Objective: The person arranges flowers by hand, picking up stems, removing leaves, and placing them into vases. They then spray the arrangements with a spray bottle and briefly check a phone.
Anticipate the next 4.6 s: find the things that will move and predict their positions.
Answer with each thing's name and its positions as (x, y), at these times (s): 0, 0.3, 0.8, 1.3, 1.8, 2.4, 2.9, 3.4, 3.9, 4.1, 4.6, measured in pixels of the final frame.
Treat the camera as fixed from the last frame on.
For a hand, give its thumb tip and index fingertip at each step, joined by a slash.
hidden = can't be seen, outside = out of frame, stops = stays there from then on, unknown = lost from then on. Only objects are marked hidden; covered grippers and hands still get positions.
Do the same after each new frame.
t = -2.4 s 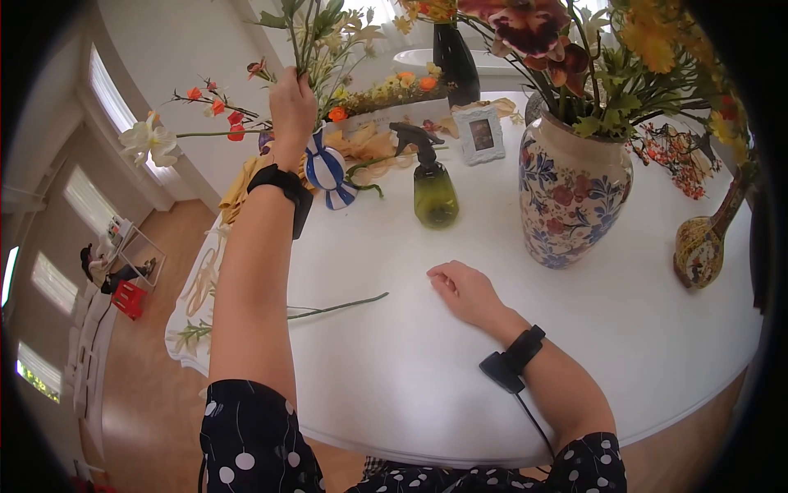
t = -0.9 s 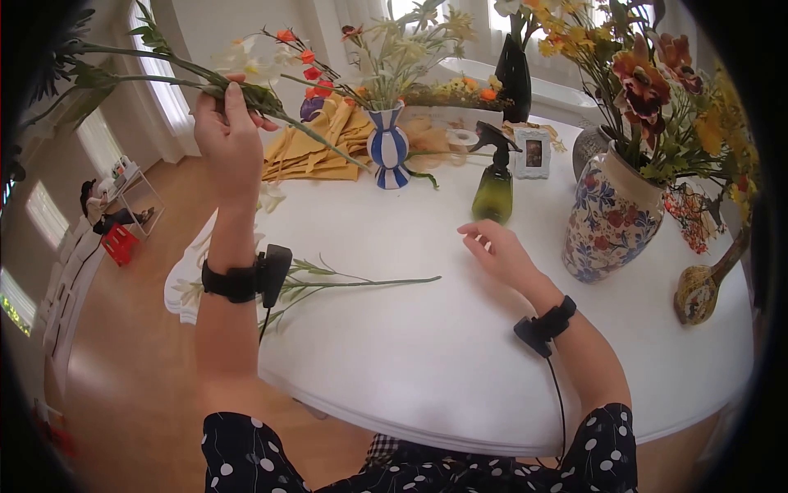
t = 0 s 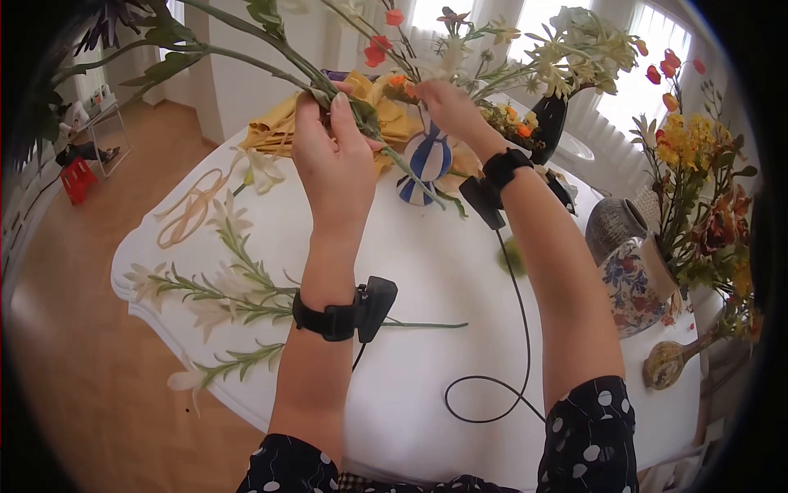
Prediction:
purple spiky flower stem: (191, 47) (216, 42) (198, 58) (157, 124) outside (512, 9) (536, 1) (492, 17) (517, 20) stops
leafy branching white lily stem: (252, 302) (252, 302) (252, 302) (252, 302) (252, 302) (252, 302) (252, 302) (252, 302) (252, 302) (272, 293) (323, 259)
left hand: (340, 99)/(350, 94) (341, 95)/(353, 90) (327, 96)/(337, 90) (288, 96)/(296, 83) (406, 33)/(408, 27) (461, 49)/(456, 48) (469, 84)/(460, 84) (470, 111)/(459, 88) (450, 232)/(433, 216) (434, 299)/(427, 283) (462, 314)/(461, 295)
right hand: (427, 92)/(415, 89) (425, 98)/(413, 89) (420, 99)/(418, 89) (444, 95)/(440, 86) (463, 95)/(462, 79) (472, 101)/(458, 91) (467, 111)/(461, 88) (457, 183)/(458, 160) (427, 342)/(427, 322) (430, 338)/(428, 325) (506, 332)/(498, 327)

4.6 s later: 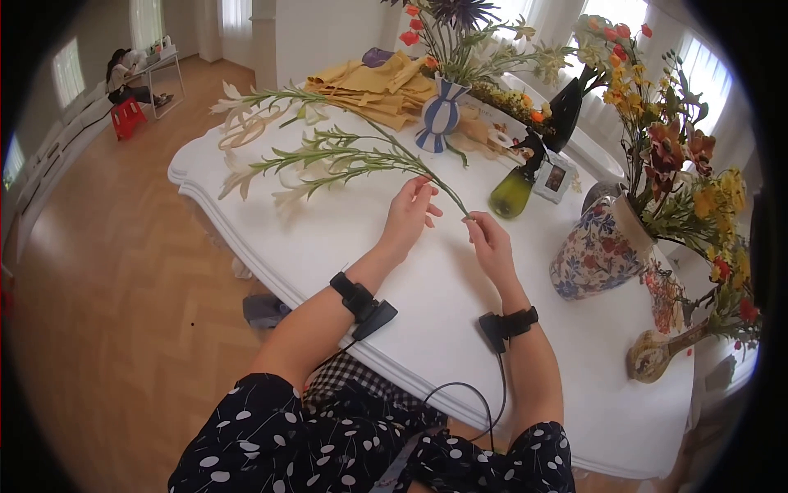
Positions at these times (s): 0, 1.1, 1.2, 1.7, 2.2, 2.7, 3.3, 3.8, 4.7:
leafy branching white lily stem: (345, 154) (394, 157) (392, 157) (394, 152) (410, 138) (394, 162) (379, 174) (307, 135) (290, 153)
left hand: (429, 185)/(434, 181) (465, 205)/(473, 210) (466, 205)/(473, 209) (472, 207)/(478, 205) (466, 199)/(471, 200) (460, 196)/(464, 196) (453, 195)/(452, 197) (394, 157)/(394, 160) (385, 157)/(385, 158)
right hand: (469, 223)/(465, 220) (488, 242)/(477, 244) (487, 241)/(475, 243) (487, 242)/(477, 242) (495, 244)/(489, 234) (496, 246)/(492, 236) (489, 239)/(486, 231) (463, 136)/(464, 128) (439, 90)/(457, 90)

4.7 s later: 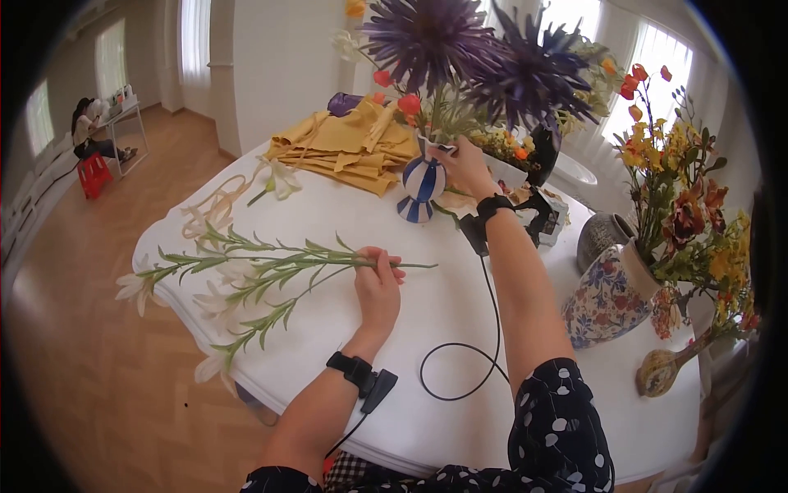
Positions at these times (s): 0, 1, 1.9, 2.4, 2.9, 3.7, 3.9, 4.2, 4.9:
purple spiky flower stem: (474, 62) (628, 151) (643, 169) (630, 156) stops
leafy branching white lily stem: (271, 269) (261, 273) (176, 86) (110, 61) (229, 16) (255, 32) (256, 28) (265, 28) (198, 114)
blue and white striped vase: (424, 179) (418, 187) (400, 196) (353, 209) (347, 211) stops
left hand: (384, 253)/(383, 253) (375, 249)/(374, 249) (302, 85)/(304, 93) (274, 98)/(273, 92) (312, 83)/(311, 81) (332, 146)/(332, 131) (326, 118)/(323, 116) (337, 132)/(329, 134) (298, 206)/(292, 198)
right hand: (432, 153)/(450, 149) (411, 158)/(444, 152) (398, 173)/(414, 153) (342, 191)/(360, 160) (336, 196)/(351, 167) (335, 194)/(353, 164) (335, 193)/(353, 165) (334, 195)/(350, 166) (334, 189)/(359, 163)

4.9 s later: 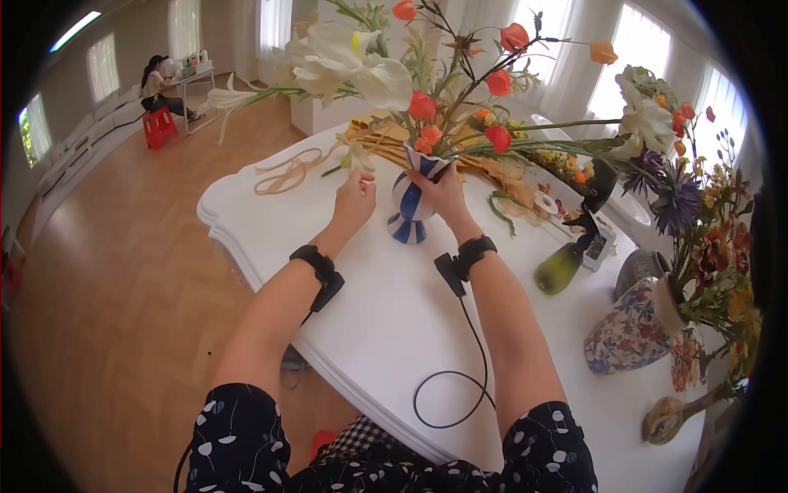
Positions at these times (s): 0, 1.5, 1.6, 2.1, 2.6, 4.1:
purple spiky flower stem: (667, 191) (662, 228) (663, 217) (638, 194) (576, 148) (277, 44)
leafy branching white lily stem: (295, 84) (449, 78) (449, 77) (454, 76) (455, 74) (534, 105)
short-stemmed large white lily: (352, 155) (352, 155) (352, 155) (362, 168) (349, 174) (417, 194)
blue and white striped vase: (415, 197) (421, 185) (422, 185) (425, 186) (435, 195) (447, 196)
left hand: (375, 183)/(370, 175) (340, 176)/(338, 173) (339, 175)/(339, 174) (337, 182)/(334, 181) (374, 208)/(376, 210) (408, 232)/(404, 223)
right hand: (411, 173)/(436, 156) (413, 161)/(439, 163) (413, 161)/(440, 162) (413, 164)/(436, 163) (415, 174)/(424, 168) (417, 243)/(431, 225)

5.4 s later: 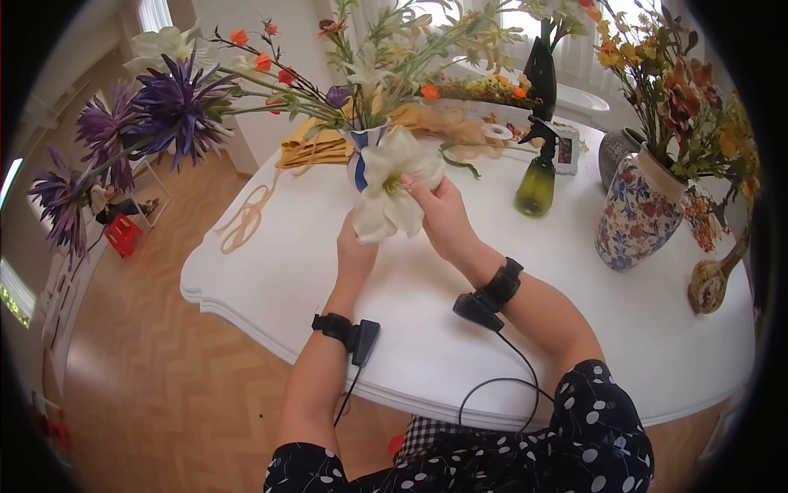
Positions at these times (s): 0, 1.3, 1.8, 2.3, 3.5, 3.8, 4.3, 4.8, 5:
purple spiky flower stem: (158, 117) (158, 117) (158, 117) (158, 117) (158, 117) (158, 117) (163, 103) (201, 100) (196, 108)
leafy branching white lily stem: (404, 43) (404, 43) (404, 43) (404, 43) (404, 43) (404, 43) (405, 45) (422, 47) (414, 50)
short-stemmed large white lily: (394, 185) (377, 94) (370, 110) (367, 125) (375, 126) (375, 126) (363, 128) (351, 131) (342, 133)
blue and white striped vase: (362, 165) (362, 165) (362, 165) (362, 165) (362, 165) (362, 165) (374, 176) stops
left hand: (382, 224)/(370, 205) (368, 216)/(361, 203) (369, 216)/(362, 203) unknown
right hand: (407, 178)/(401, 168) (390, 91)/(402, 85) (381, 106)/(393, 107) (382, 120)/(388, 119) (430, 204)/(426, 205) stops

